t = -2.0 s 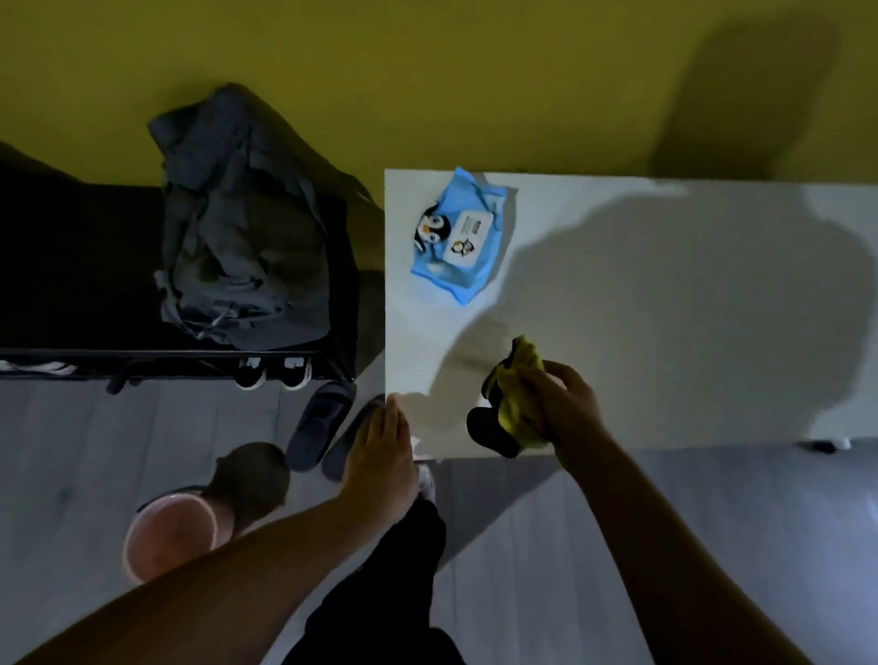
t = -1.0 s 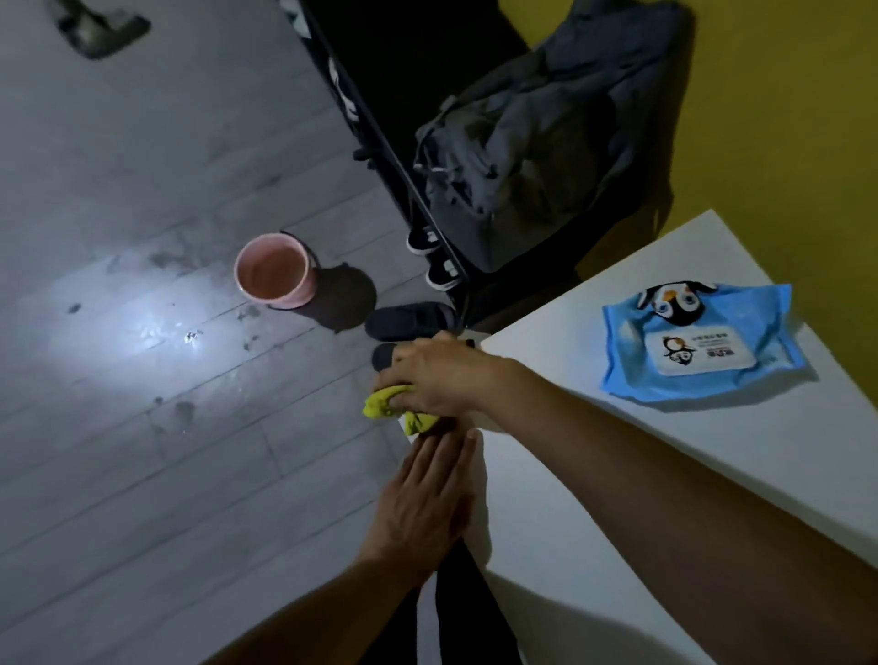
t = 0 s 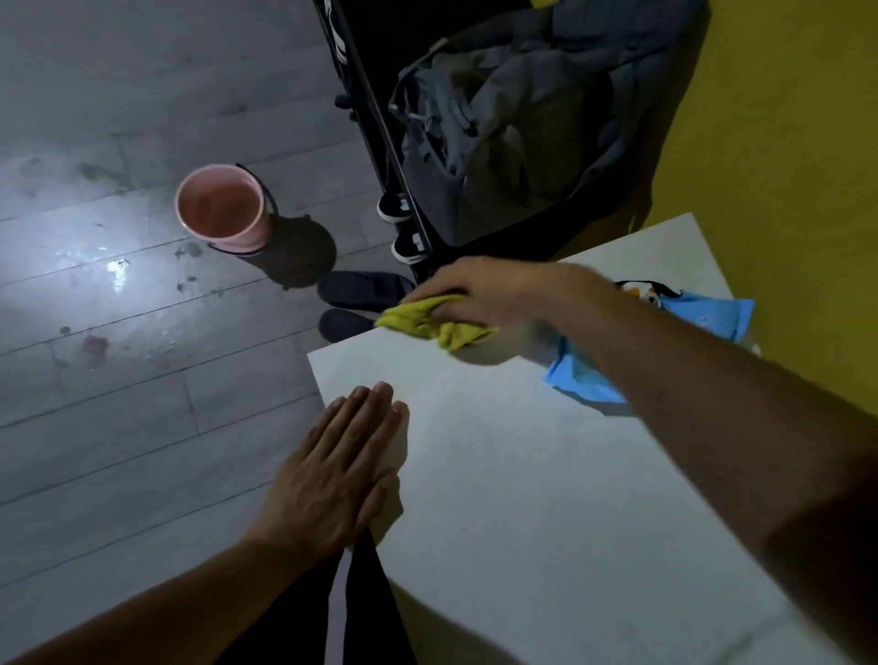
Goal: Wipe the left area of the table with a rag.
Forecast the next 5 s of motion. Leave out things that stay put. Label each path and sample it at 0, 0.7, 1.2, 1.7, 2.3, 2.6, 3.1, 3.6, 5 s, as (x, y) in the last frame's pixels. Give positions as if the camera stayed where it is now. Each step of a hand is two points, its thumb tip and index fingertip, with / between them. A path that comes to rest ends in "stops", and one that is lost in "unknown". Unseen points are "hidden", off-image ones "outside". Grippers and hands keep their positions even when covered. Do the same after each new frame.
yellow rag with black trim: (434, 321) (425, 322) (429, 323) (552, 275) (629, 239) (512, 289) (673, 226) (693, 268) (829, 526)
blue penguin wet wipes pack: (648, 343) (660, 334) (618, 399) stops
left hand: (390, 468)/(390, 401) (548, 436)/(583, 365) (490, 489)/(516, 411) (461, 429)/(452, 374) (475, 362)/(461, 320) (472, 364)/(454, 325) (481, 361)/(450, 327) (464, 367)/(460, 318) (631, 565)/(687, 520)
right hand: (430, 316)/(401, 304) (422, 316)/(393, 299) (426, 317)/(398, 299) (552, 264)/(534, 246) (643, 223)/(640, 217) (519, 275)/(510, 261) (691, 220)/(688, 209) (710, 261)/(710, 247) (852, 536)/(842, 526)

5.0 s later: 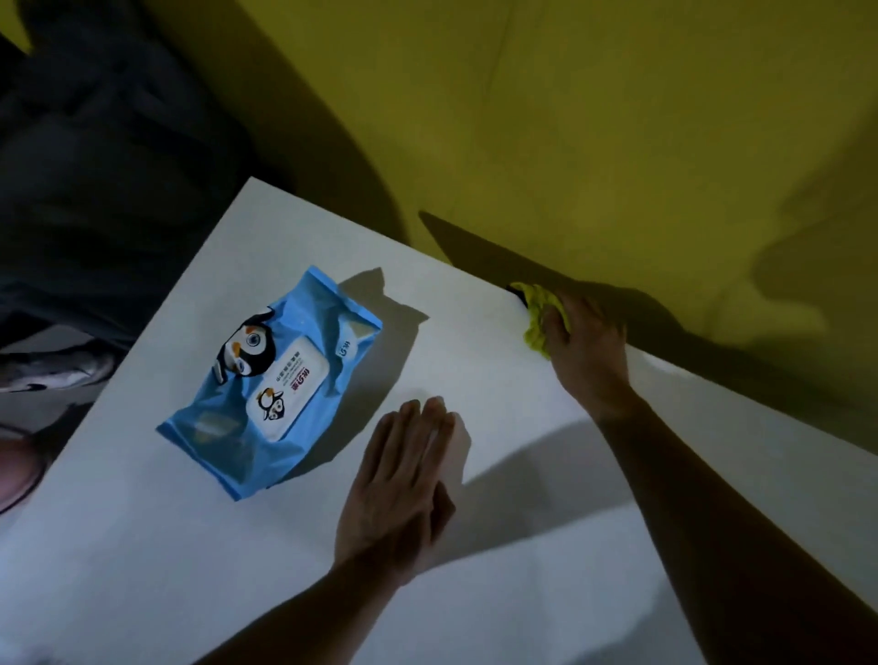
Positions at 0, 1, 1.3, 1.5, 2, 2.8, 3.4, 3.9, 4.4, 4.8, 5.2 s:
yellow rag with black trim: (543, 317) (547, 320) (615, 346) (706, 385) (635, 358) (709, 388) (809, 426) (709, 390) (824, 431) (740, 404) (846, 446)
left hand: (431, 484)/(438, 412) (431, 480)/(441, 411) (431, 480)/(442, 412) (466, 478)/(457, 413) (626, 513)/(632, 446) (630, 508)/(635, 445) (629, 505)/(634, 442) (632, 507)/(637, 443) (631, 509)/(637, 443) (634, 510)/(637, 443) (746, 568)/(747, 509)
right hand: (551, 313)/(556, 306) (558, 320)/(564, 323) (629, 341)/(627, 345) (730, 383)/(718, 384) (649, 356)/(647, 353) (727, 392)/(718, 382) (832, 432)/(824, 428) (729, 390)/(724, 381) (843, 439)/(819, 434) (761, 407)/(750, 394) (877, 451)/(860, 445)

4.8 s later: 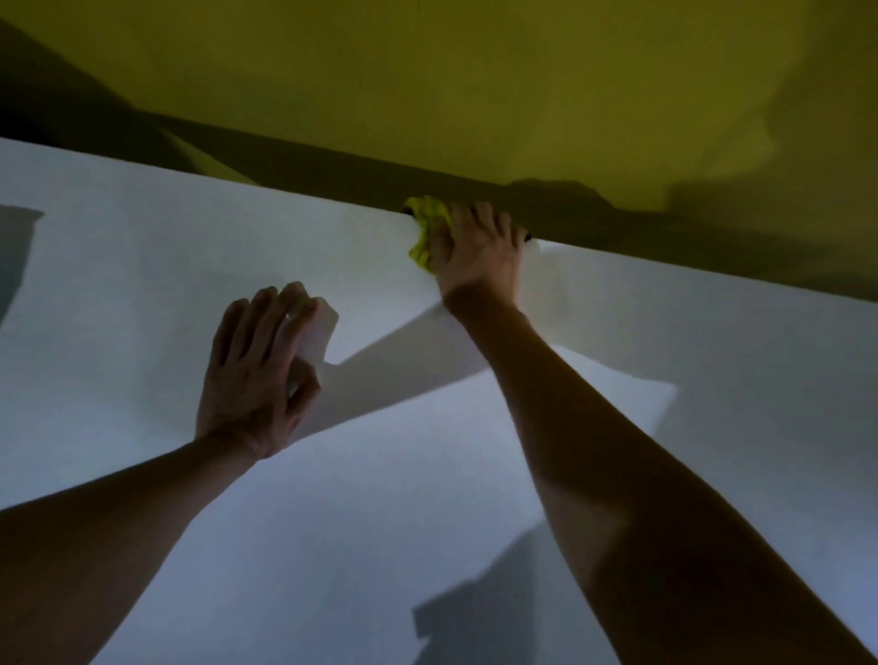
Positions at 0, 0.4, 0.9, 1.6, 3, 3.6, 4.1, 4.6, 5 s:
yellow rag with black trim: (431, 230) (563, 251) (625, 265) (613, 262) (599, 262) (809, 297) (797, 294) outside (777, 294)
left hand: (310, 365)/(304, 297) (432, 393)/(434, 336) (569, 415)/(577, 352) (569, 408)/(577, 350) (565, 405)/(566, 347) (569, 407)/(564, 348) (766, 424)/(769, 365) (772, 423)/(766, 364) (762, 422)/(763, 364)
right hand: (439, 227)/(450, 219) (581, 245)/(585, 247) (645, 257)/(640, 253) (630, 258)/(623, 251) (615, 261)/(609, 247) (849, 292)/(819, 290) (830, 289)/(816, 287) outside (801, 288)/(774, 271)

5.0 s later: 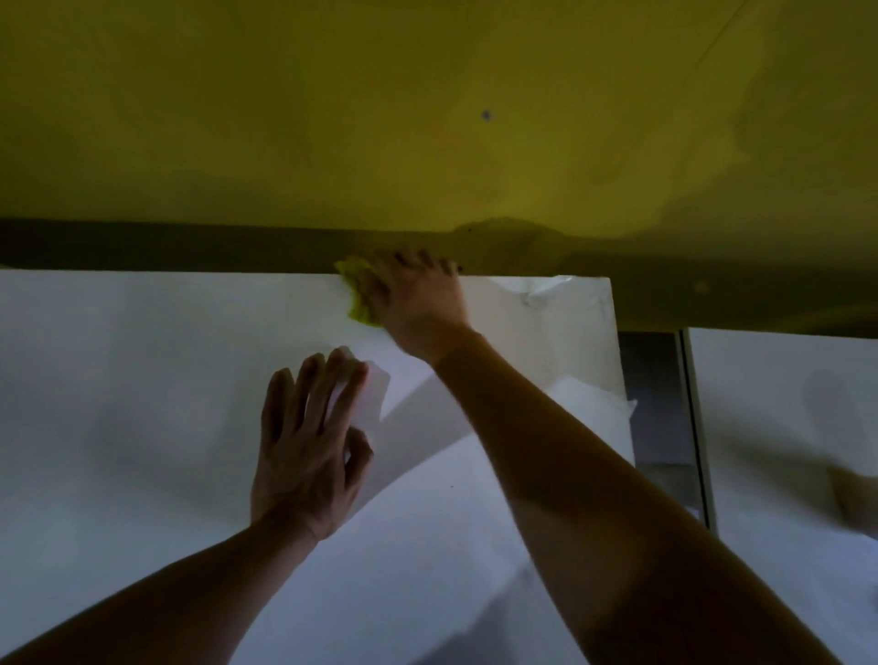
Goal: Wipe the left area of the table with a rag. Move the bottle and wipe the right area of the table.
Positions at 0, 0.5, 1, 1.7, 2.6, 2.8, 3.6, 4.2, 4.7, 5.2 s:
yellow rag with black trim: (364, 288) (375, 288) (539, 281) (531, 340) outside outside outside outside outside outside
right hand: (363, 277)/(370, 265) (376, 279)/(383, 271) (562, 263)/(562, 275) (517, 379)/(525, 339) outside outside outside outside outside/(871, 657) outside

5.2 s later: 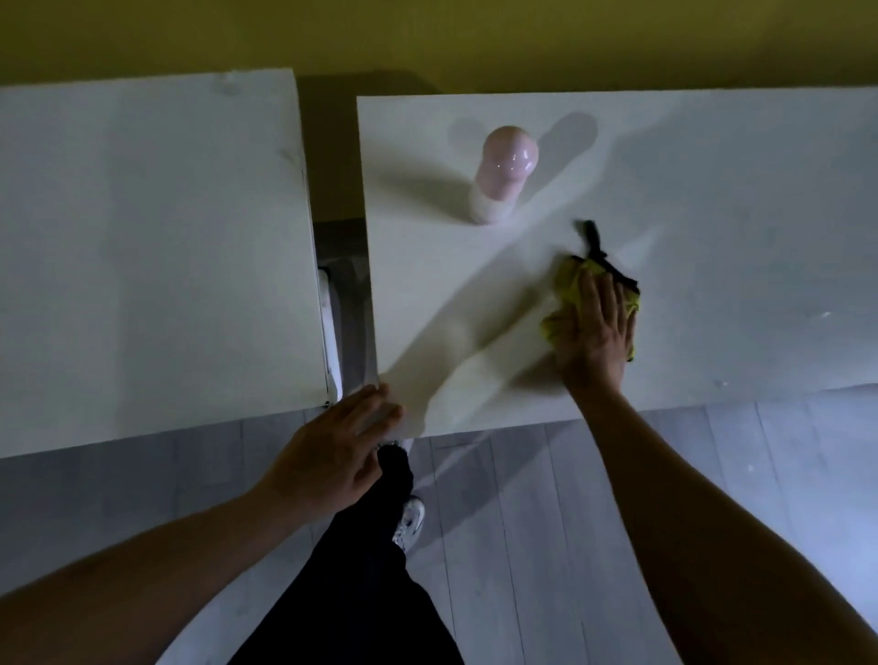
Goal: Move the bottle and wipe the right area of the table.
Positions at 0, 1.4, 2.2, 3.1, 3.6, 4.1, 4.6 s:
yellow rag with black trim: (594, 302) (616, 347) (471, 272) (376, 231) (578, 173) (462, 142) (441, 109)
pink and white bottle: (502, 174) (671, 224) (681, 236) stops
left hand: (375, 461)/(398, 413) (675, 250)/(668, 192) (426, 412)/(416, 366) (423, 407)/(410, 368) (419, 287)/(404, 247) stops
right hand: (561, 315)/(590, 275) (585, 366)/(611, 324) (443, 305)/(450, 252) (364, 268)/(347, 225) (551, 182)/(579, 147) (440, 169)/(445, 123) (420, 128)/(426, 86)

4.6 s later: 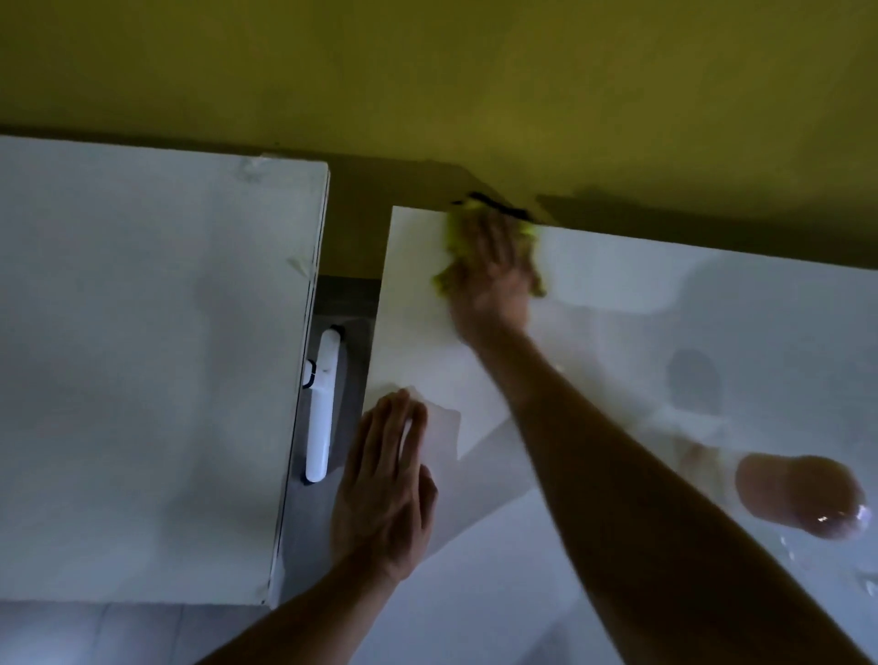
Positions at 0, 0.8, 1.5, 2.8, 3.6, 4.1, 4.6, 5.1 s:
yellow rag with black trim: (490, 243) (458, 236) (583, 278) (602, 580) (675, 602) (806, 628) (849, 547) (622, 452)
pink and white bottle: (782, 491) (782, 491) (782, 491) (782, 491) (512, 422) (498, 422) stops
left hand: (419, 461)/(414, 404) (418, 461)/(412, 405) (421, 458)/(415, 401) (674, 535)/(619, 435) (545, 450)/(519, 372) (549, 540)/(540, 480) (548, 533)/(536, 472) (538, 528)/(523, 473)
right hand: (461, 260)/(478, 213) (429, 259)/(440, 209) (547, 295)/(579, 250) (545, 612)/(566, 542) (635, 636)/(660, 570) (751, 646)/(796, 589) (803, 558)/(850, 511) (580, 482)/(605, 426)

